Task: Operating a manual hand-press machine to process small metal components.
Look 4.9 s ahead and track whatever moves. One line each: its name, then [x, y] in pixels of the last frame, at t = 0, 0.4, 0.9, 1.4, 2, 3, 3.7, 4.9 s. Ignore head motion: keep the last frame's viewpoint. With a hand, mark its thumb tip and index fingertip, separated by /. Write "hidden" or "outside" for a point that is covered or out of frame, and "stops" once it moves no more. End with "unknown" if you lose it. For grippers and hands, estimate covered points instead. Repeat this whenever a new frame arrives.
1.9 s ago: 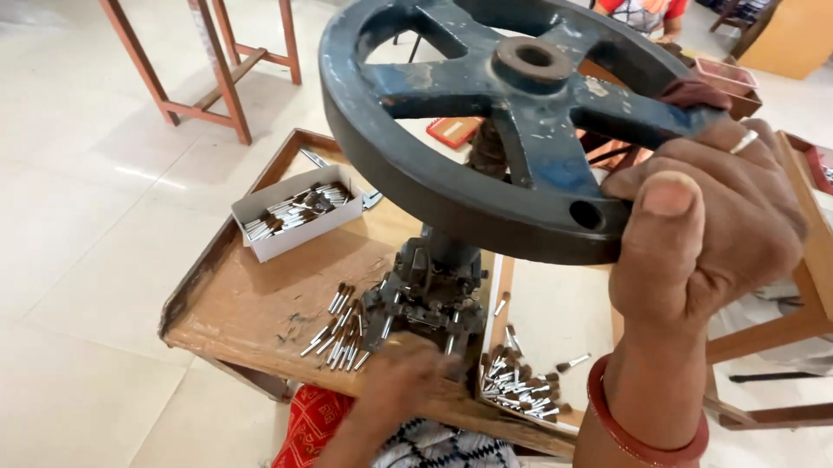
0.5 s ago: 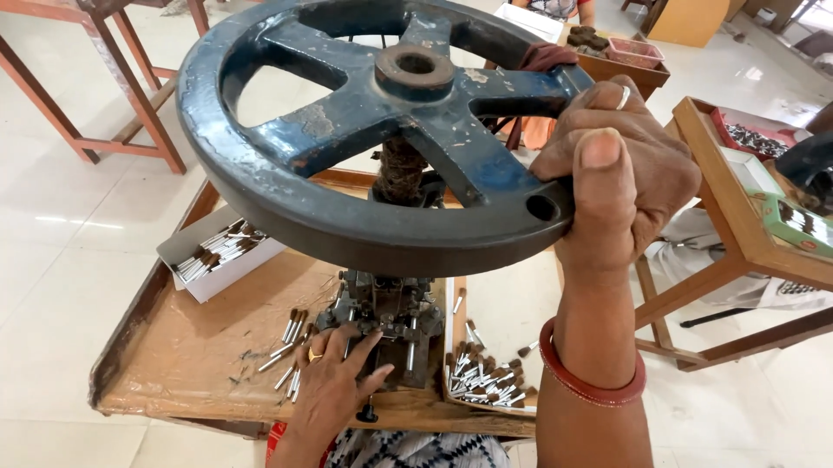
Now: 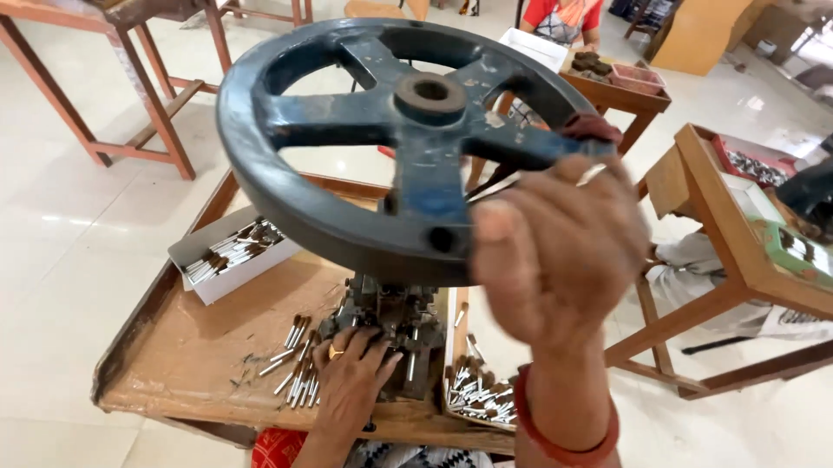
blue press handwheel: [428, 109] [460, 98] [418, 98] [450, 93] [450, 97] [441, 97] [456, 95] [458, 102]
small brush head with metal ferrule: [436, 352] [469, 368] hidden hidden hidden hidden hidden hidden
small brush head with metal ferrule: hidden [287, 334] [287, 334] [297, 342] [404, 317] [453, 344] hidden hidden
small brush head with metal ferrule: hidden hidden hidden hidden hidden hidden [394, 328] [491, 350]
left hand: [395, 353]/[386, 333] [458, 381]/[466, 365] [446, 367]/[450, 349] [287, 358]/[283, 354] [407, 361]/[382, 329] [466, 378]/[479, 357] [392, 342]/[381, 338] [455, 382]/[483, 355]
right hand: [490, 203]/[484, 225] [607, 181]/[558, 191] [608, 156]/[560, 174] [642, 142]/[610, 146] [641, 128]/[593, 172] [648, 132]/[605, 167] [666, 149]/[628, 136] [678, 134]/[621, 159]

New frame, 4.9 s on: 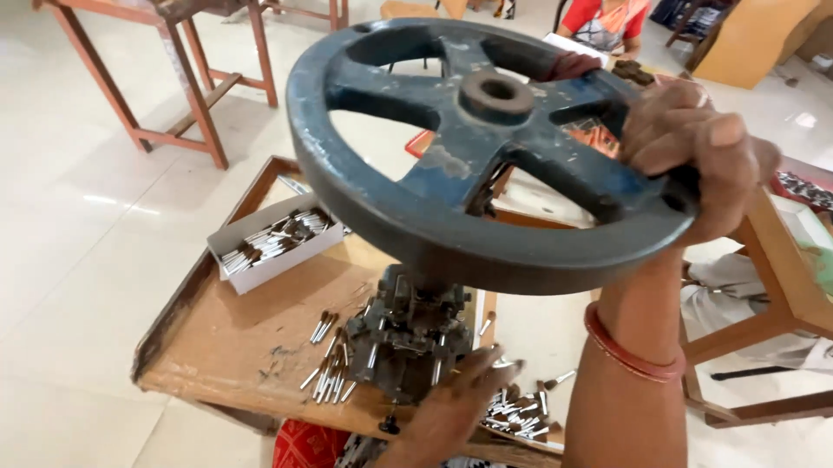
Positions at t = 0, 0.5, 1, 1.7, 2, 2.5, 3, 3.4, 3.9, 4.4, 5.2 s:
small brush head with metal ferrule: hidden [313, 328] [407, 335] [432, 346] [442, 350] hidden hidden hidden hidden hidden hidden
small brush head with metal ferrule: hidden hidden hidden hidden hidden [318, 329] [302, 325] [401, 335] [415, 336] hidden hidden
left hand: [466, 394]/[497, 368] [306, 342]/[303, 336] [410, 345]/[398, 337] [415, 366]/[411, 337] [435, 370]/[447, 351] [305, 341]/[303, 336] [292, 335]/[287, 327] [394, 351]/[390, 344] [417, 375]/[405, 339] [414, 365]/[407, 341] [309, 335]/[307, 330]
right hand: [731, 157]/[663, 179] [719, 161]/[646, 187] [709, 154]/[639, 189] [400, 185]/[444, 255] [700, 147]/[636, 160] [687, 175]/[650, 165] [708, 165]/[691, 141] [721, 150]/[659, 152] [735, 143]/[667, 168] [430, 212]/[470, 252] [743, 160]/[674, 157]

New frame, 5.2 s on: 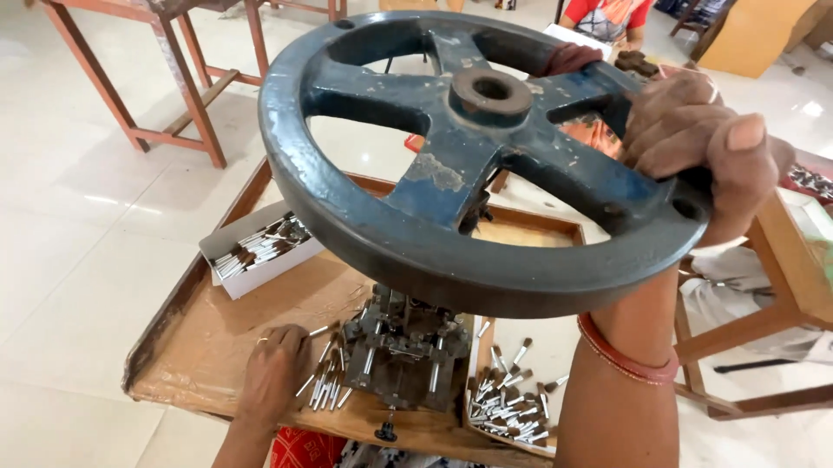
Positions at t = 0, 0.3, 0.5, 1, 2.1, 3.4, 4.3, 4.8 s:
blue press handwheel: [488, 110] [489, 111] [488, 109] [481, 109] [477, 107] [498, 129] [492, 105] [489, 112]
small brush head with metal ferrule: [323, 329] [379, 347] [402, 337] [416, 348] hidden hidden hidden hidden
small brush head with metal ferrule: hidden hidden hidden hidden hidden hidden [302, 373] [403, 342]
left hand: [306, 343]/[304, 337] [364, 370]/[364, 357] [393, 358]/[389, 348] [410, 388]/[401, 350] [340, 355]/[331, 360] [412, 375]/[409, 346] [294, 384]/[288, 379] [404, 353]/[394, 348]
right hand: [748, 161]/[673, 158] [720, 182]/[702, 121] [743, 156]/[682, 152] [726, 144]/[644, 186] [698, 176]/[646, 195] [405, 210]/[451, 276] [707, 181]/[644, 184] [737, 177]/[663, 178]

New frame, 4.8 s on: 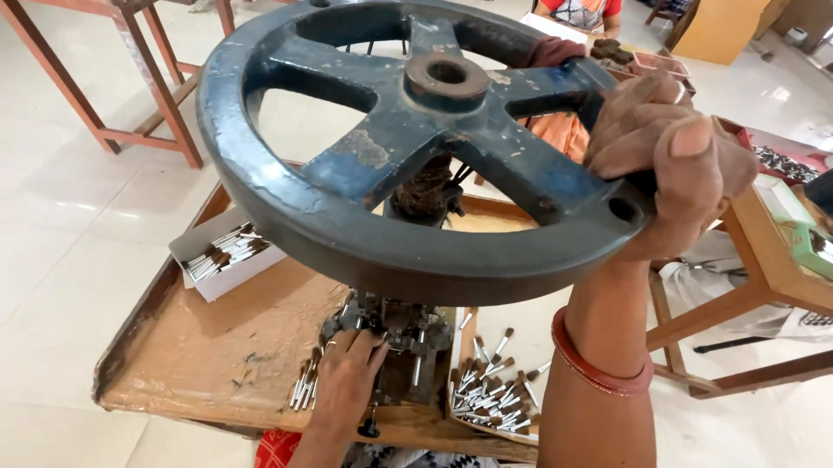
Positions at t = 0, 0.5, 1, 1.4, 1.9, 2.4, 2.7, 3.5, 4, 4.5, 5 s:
blue press handwheel: [444, 96] [440, 97] [407, 117] [440, 92] [481, 83] [479, 88] [446, 93] [434, 97] stops
small brush head with metal ferrule: [384, 337] [393, 345] [436, 359] [472, 372] hidden hidden hidden hidden hidden hidden hidden
bunch of small brush heads: [307, 383] [307, 383] [307, 383] [307, 383] [302, 391] [259, 349] [236, 364] [254, 359] stops
small brush head with metal ferrule: hidden hidden hidden hidden hidden hidden [309, 342] [381, 332] [392, 338] [401, 341] [417, 360]
left hand: [385, 348]/[374, 344] [400, 385]/[383, 342] [392, 375]/[390, 342] [452, 396]/[462, 369] [332, 390]/[307, 344] [281, 349]/[274, 331] [297, 347]/[294, 337] [394, 368]/[372, 335] [396, 382]/[383, 342] [398, 365]/[397, 342] [433, 391]/[436, 372]
right hand: [690, 154]/[622, 159] [689, 161]/[630, 148] [360, 248]/[407, 277] [667, 160]/[616, 164] [623, 242]/[622, 173] [615, 250]/[623, 173] [616, 154]/[604, 169] [675, 163]/[602, 175] [661, 171]/[591, 198] [629, 207]/[562, 215] [668, 181]/[600, 189]

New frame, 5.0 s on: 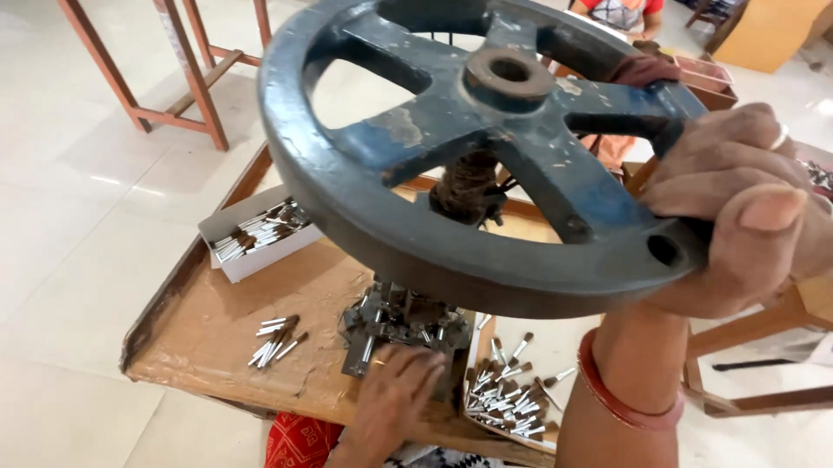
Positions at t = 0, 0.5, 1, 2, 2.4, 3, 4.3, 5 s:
blue press handwheel: [505, 94] [496, 90] [500, 104] [515, 93] [519, 97] [514, 91] [502, 90] [529, 104]
small brush head with metal ferrule: [436, 358] [466, 353] hidden hidden hidden hidden hidden hidden
small brush head with metal ferrule: [279, 321] [279, 321] [282, 323] [413, 330] [417, 337] [482, 366] hidden hidden
small brush head with metal ferrule: hidden hidden hidden hidden hidden hidden [402, 329] [453, 357]
left hand: [449, 389]/[453, 371] [445, 384]/[460, 358] [262, 330]/[262, 327] [412, 380]/[399, 333] [414, 372]/[407, 339] [456, 383]/[474, 361] [410, 351]/[395, 331] [397, 359]/[399, 326]
right hand: [744, 203]/[662, 205] [741, 199]/[653, 195] [702, 205]/[642, 192] [734, 192]/[638, 205] [597, 209]/[566, 261] [736, 194]/[664, 198] [737, 196]/[639, 197] [383, 191]/[441, 257]

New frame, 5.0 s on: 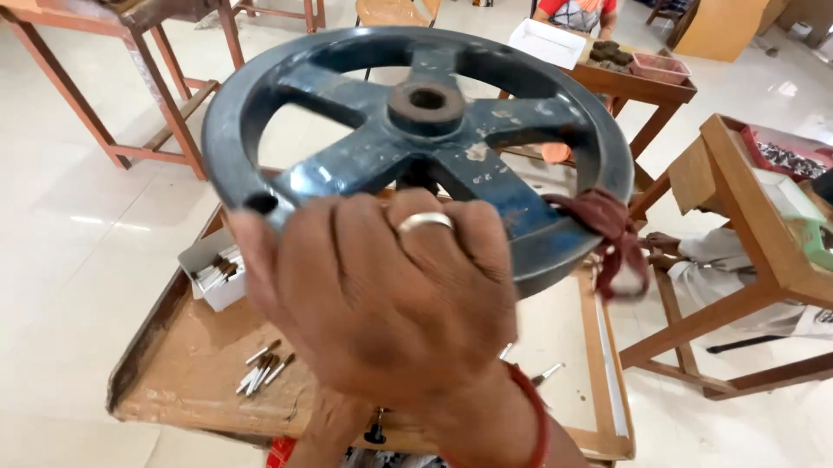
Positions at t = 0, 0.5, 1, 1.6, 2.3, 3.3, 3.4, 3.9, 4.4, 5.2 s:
blue press handwheel: [424, 117] [428, 111] [430, 114] [405, 119] [386, 133] [445, 115] [440, 118] [427, 117] [418, 115] [443, 110]
small brush head with metal ferrule: [436, 360] [477, 375] hidden hidden hidden hidden hidden hidden hidden hidden
small brush head with metal ferrule: [262, 352] [262, 352] [261, 353] [381, 344] hidden hidden hidden hidden hidden hidden
small brush head with metal ferrule: hidden hidden hidden hidden hidden [265, 372] [271, 370] [388, 347] [400, 349] hidden
left hand: [384, 371]/[382, 338] [453, 394]/[468, 376] [252, 370]/[250, 364] [397, 377]/[375, 345] [393, 377]/[389, 346] [270, 379]/[261, 371] [275, 378]/[266, 369] [399, 366]/[380, 351] [401, 381]/[390, 349] [326, 365]/[321, 363]
right hand: [296, 216]/[370, 270] [600, 191]/[568, 184] [538, 202]/[563, 194] [618, 184]/[554, 195] [338, 203]/[415, 239] [580, 187]/[583, 185] [598, 180]/[587, 185] [635, 185]/[565, 194] [514, 205]/[485, 247] [588, 188]/[592, 181]

